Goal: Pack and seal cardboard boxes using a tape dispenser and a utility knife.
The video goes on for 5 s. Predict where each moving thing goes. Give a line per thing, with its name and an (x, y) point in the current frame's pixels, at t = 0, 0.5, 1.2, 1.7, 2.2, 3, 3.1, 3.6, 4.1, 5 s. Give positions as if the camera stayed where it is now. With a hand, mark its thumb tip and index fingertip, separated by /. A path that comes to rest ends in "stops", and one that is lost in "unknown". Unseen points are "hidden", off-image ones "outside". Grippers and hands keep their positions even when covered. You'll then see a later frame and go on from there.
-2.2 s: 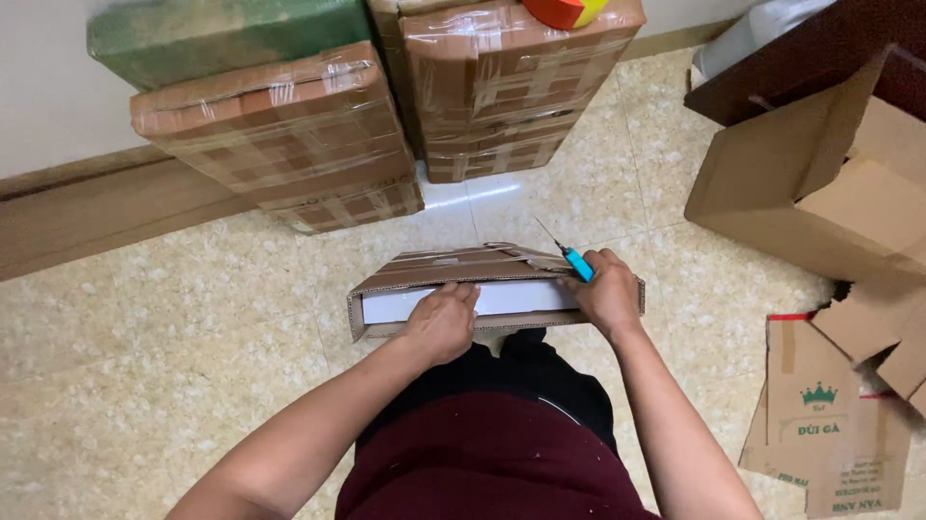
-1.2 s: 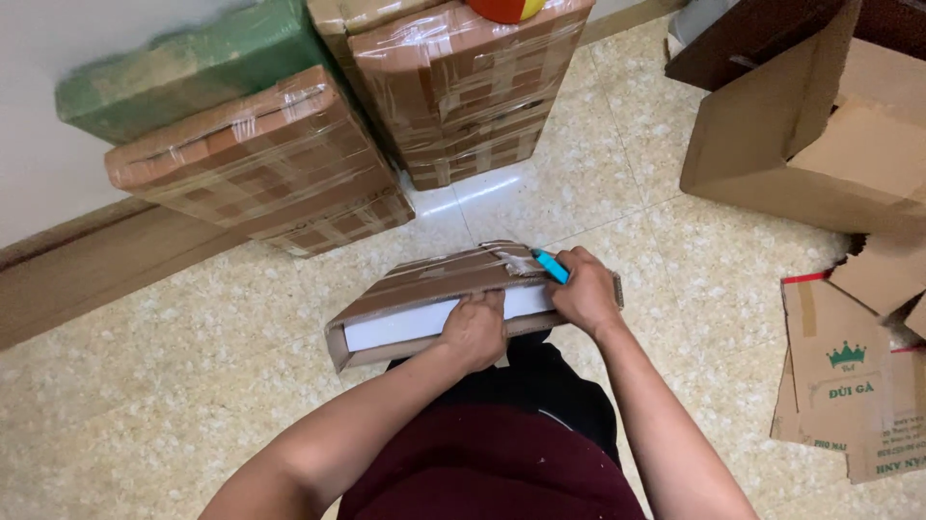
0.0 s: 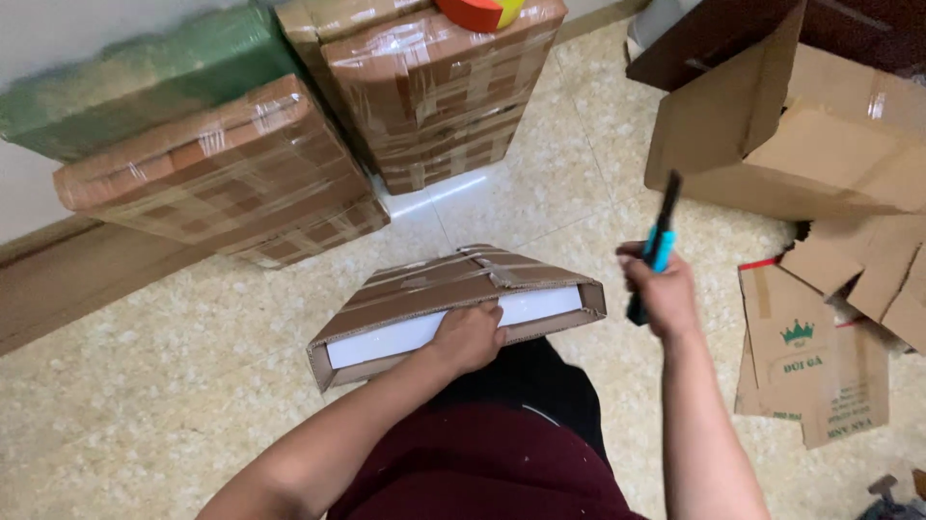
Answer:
flat cardboard box with white contents: (456, 306) (439, 309) (453, 332) (481, 334) (492, 343) (484, 340) (482, 339) (490, 338) (482, 326) (460, 303)
teal utility knife: (658, 250) (608, 284) (582, 266) (602, 269) (615, 279) (622, 295) (621, 294) (619, 300) (619, 292) (370, 58)
left hand: (504, 331)/(495, 315) (522, 331)/(510, 295) (556, 346)/(533, 306) (460, 376)/(440, 372) (357, 396)/(360, 376) (362, 383)/(357, 332) (362, 383)/(361, 334) (388, 366)/(374, 333) (377, 364)/(363, 330) (360, 335)/(349, 305)
right hand: (618, 266)/(613, 256) (591, 303)/(585, 290) (564, 305)/(567, 281) (582, 305)/(591, 287) (602, 311)/(609, 290) (617, 329)/(627, 314) (615, 329)/(625, 313) (607, 331)/(615, 316) (597, 322)/(605, 307) (400, 85)/(383, 58)

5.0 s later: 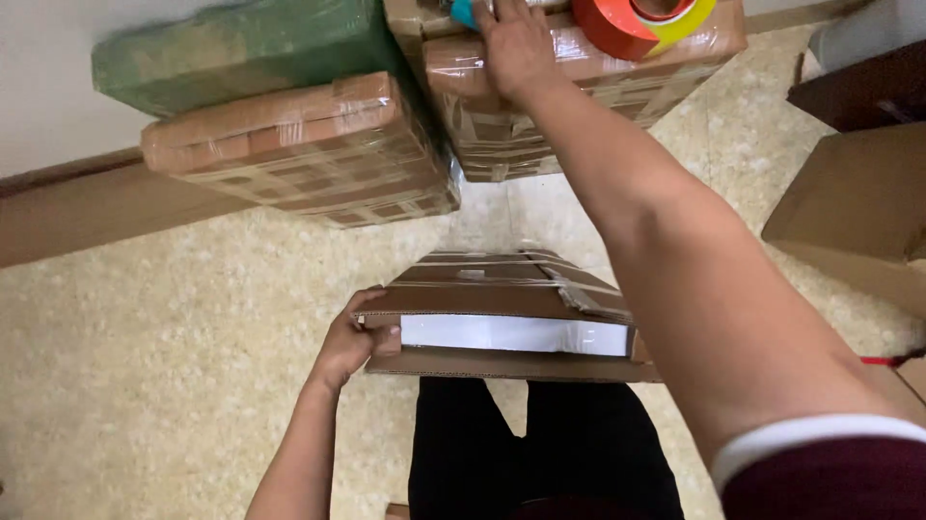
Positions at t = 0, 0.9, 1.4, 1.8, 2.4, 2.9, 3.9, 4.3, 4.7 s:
flat cardboard box with white contents: (506, 318) (538, 333) (536, 350) (511, 312) (491, 405) (516, 425) (512, 412) (493, 362) (531, 358)
teal utility knife: (463, 12) (481, 132) (481, 132) (481, 132) (481, 132) (481, 132) (481, 132) hidden hidden
left hand: (394, 331)/(388, 293) (430, 389)/(421, 353) unknown
right hand: (493, 44)/(478, 4) (691, 295)/(703, 285) (610, 317)/(626, 310) (561, 288)/(571, 286) (609, 374)/(605, 340) (610, 396)/(614, 369) (489, 461)/(558, 431) (511, 433)/(528, 377) (570, 420)/(558, 369)

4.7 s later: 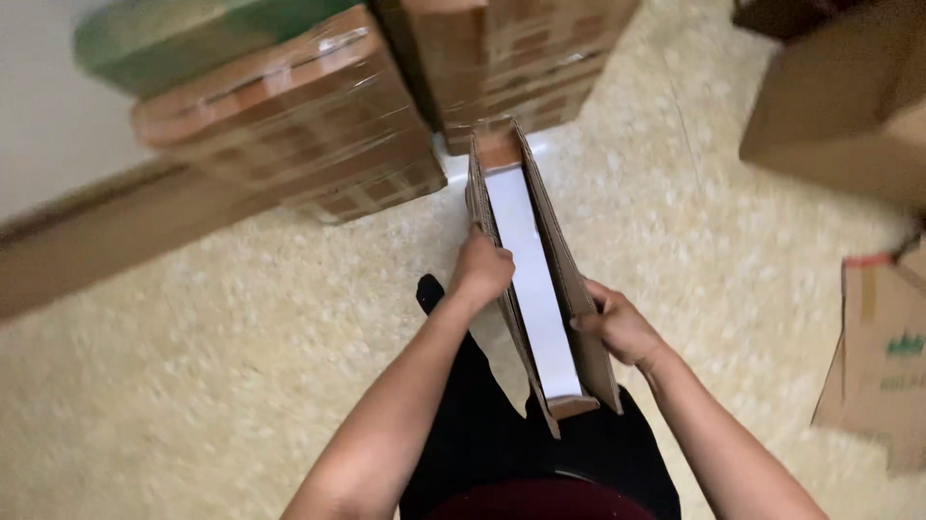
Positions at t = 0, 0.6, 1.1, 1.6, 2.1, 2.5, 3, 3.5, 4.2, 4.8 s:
flat cardboard box with white contents: (532, 277) (508, 276) (497, 279) (490, 302) (491, 321) (484, 304) (484, 322) (491, 317) (485, 307) (504, 325)
left hand: (503, 254)/(483, 232) (471, 262)/(452, 246) (463, 277)/(454, 264) (576, 376)/(527, 324) (387, 247)/(331, 233) (404, 226)/(396, 224) (394, 241)/(404, 225) (421, 234)/(411, 214) (414, 241)/(411, 229) (496, 262)/(434, 254)
right hand: (575, 327)/(560, 281) (576, 302)/(555, 284) (604, 371)/(599, 337) (599, 391)/(591, 341) (567, 312)/(546, 294) (434, 230)/(424, 209) (440, 271)/(433, 233) (463, 285)/(465, 247) (549, 364)/(560, 322) (579, 409)/(577, 348)

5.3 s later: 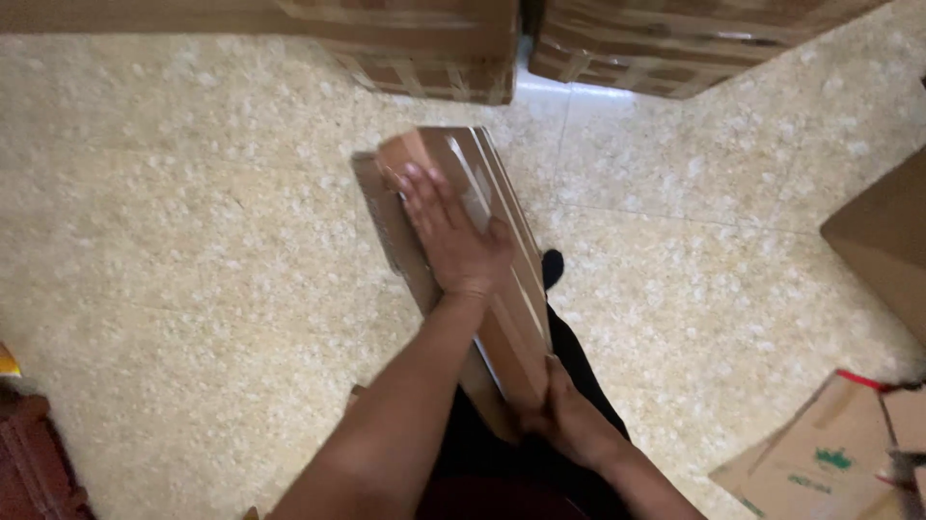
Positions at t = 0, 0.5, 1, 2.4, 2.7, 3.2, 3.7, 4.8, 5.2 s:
flat cardboard box with white contents: (470, 274) (466, 282) (474, 292) (431, 209) (447, 218) (439, 202) (442, 202) (452, 199) (446, 184)
left hand: (492, 215)/(424, 165) (474, 206)/(415, 168) (428, 205)/(424, 175) (367, 92)/(376, 51) (403, 83)/(401, 104) (393, 83)/(397, 96) (467, 213)/(474, 162) (478, 172)/(468, 176) (499, 262)/(505, 228)
right hand: (526, 412)/(555, 350) (534, 414)/(551, 338) (406, 162)/(413, 115) (396, 169)/(404, 110) (414, 177)/(424, 133) (432, 233)/(462, 174) (442, 238)/(462, 183) (469, 300)/(499, 242) (484, 301)/(497, 247)

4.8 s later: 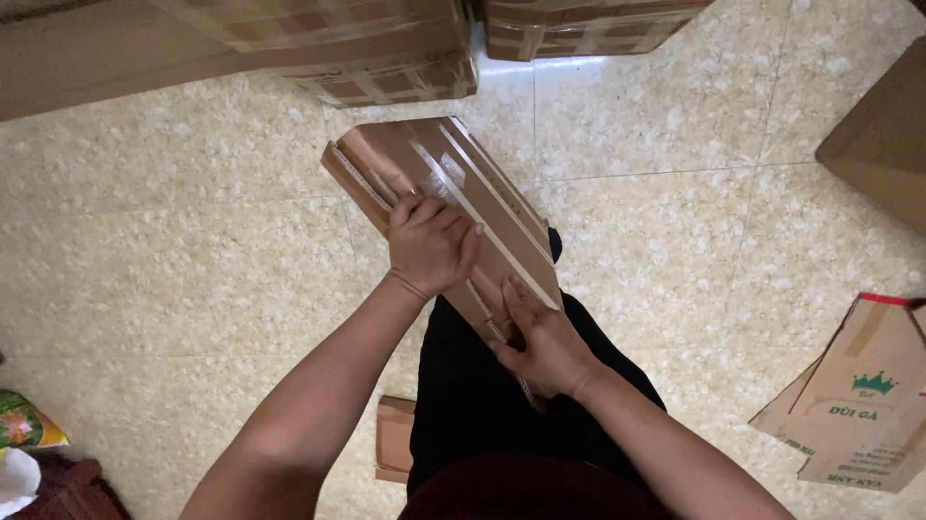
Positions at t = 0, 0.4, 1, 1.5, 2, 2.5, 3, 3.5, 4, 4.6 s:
flat cardboard box with white contents: (456, 238) (447, 226) (456, 222) (468, 213) (478, 214) (461, 215) (480, 208) (474, 212) (454, 204) (414, 147)
left hand: (479, 226)/(469, 229) (521, 317)/(520, 280) (577, 348)/(576, 304) (591, 299)/(570, 296) (591, 325)/(578, 303) (571, 335)/(572, 317) (480, 152)/(477, 124) (476, 156)/(468, 144) (441, 180)/(434, 172) (444, 209)/(446, 191)
right hand: (496, 347)/(514, 280) (512, 349)/(513, 288) (543, 367)/(561, 301) (572, 360)/(584, 303) (555, 363)/(574, 331) (558, 350)/(570, 315) (549, 350)/(573, 302) (545, 348)/(570, 328) (521, 355)/(537, 340) (435, 272)/(459, 239)

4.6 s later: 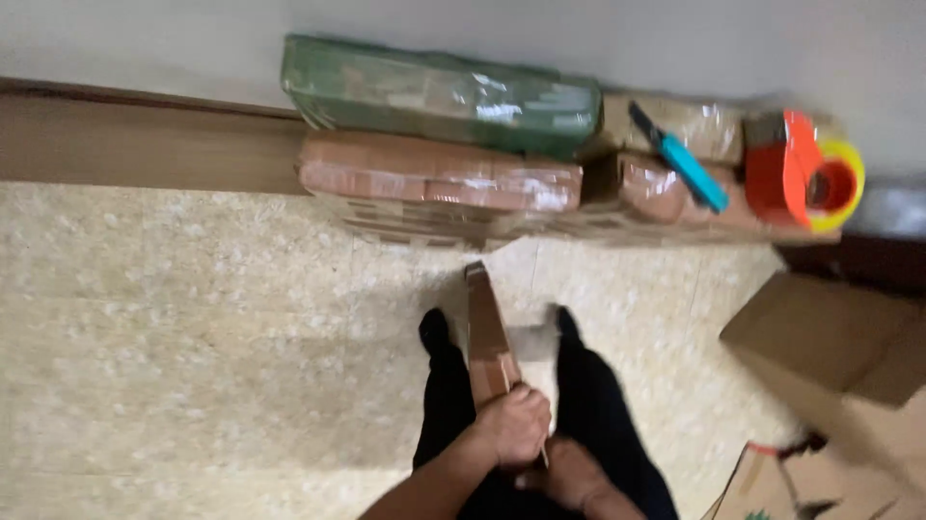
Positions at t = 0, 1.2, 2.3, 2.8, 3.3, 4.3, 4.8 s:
flat cardboard box with white contents: (495, 361) (542, 384) (522, 369) (545, 352) (514, 359) (534, 307) (537, 317)
orange tape dispenser with yellow roll: (803, 176) (835, 215) hidden hidden (718, 405) (638, 336) (580, 308)
left hand: (542, 434)/(541, 418) (645, 449)/(640, 422) (441, 385)/(440, 378) (490, 318)/(489, 318) (570, 355)/(571, 351) (561, 318)/(557, 320) (559, 306)/(546, 321)
right hand: (521, 474)/(531, 444) (845, 265)/(851, 245) unknown

